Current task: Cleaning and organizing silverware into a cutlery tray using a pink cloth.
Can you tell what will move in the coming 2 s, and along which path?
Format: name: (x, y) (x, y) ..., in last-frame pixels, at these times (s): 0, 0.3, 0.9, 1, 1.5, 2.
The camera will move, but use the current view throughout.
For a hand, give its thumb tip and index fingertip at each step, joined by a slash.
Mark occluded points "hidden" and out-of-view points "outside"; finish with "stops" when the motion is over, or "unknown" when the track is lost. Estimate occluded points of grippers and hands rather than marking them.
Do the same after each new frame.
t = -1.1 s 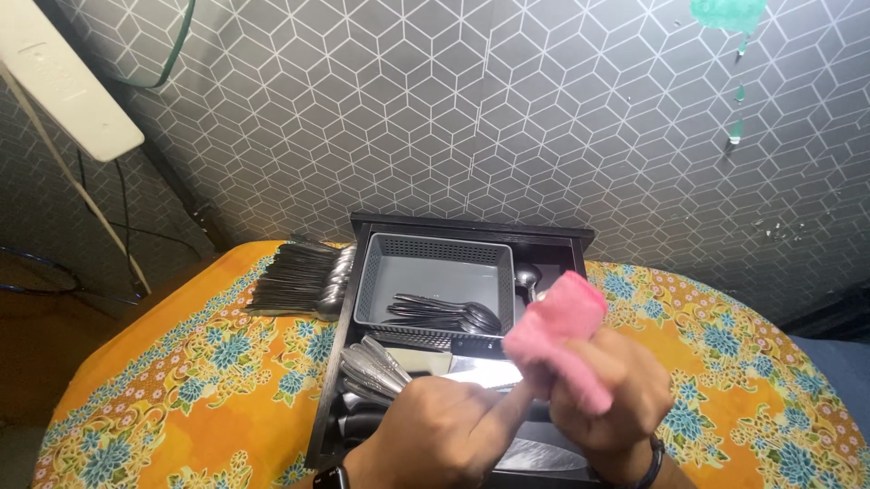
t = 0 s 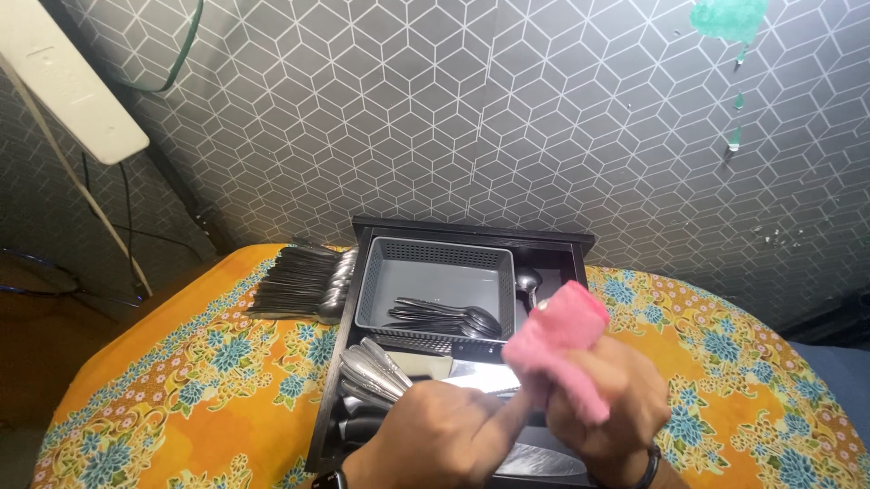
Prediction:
pink cloth: (559, 342) (577, 340) (580, 340) (582, 344) (571, 331) (565, 324)
left hand: (504, 423)/(529, 385) (499, 432)/(538, 386) (511, 431)/(542, 402) (515, 430)/(540, 398) (502, 425)/(533, 385) (503, 424)/(538, 385)
right hand: (573, 355)/(554, 337) (545, 350)/(590, 338) (541, 346)/(583, 348) (595, 366)/(594, 343) (588, 337)/(567, 331) (609, 328)/(575, 323)

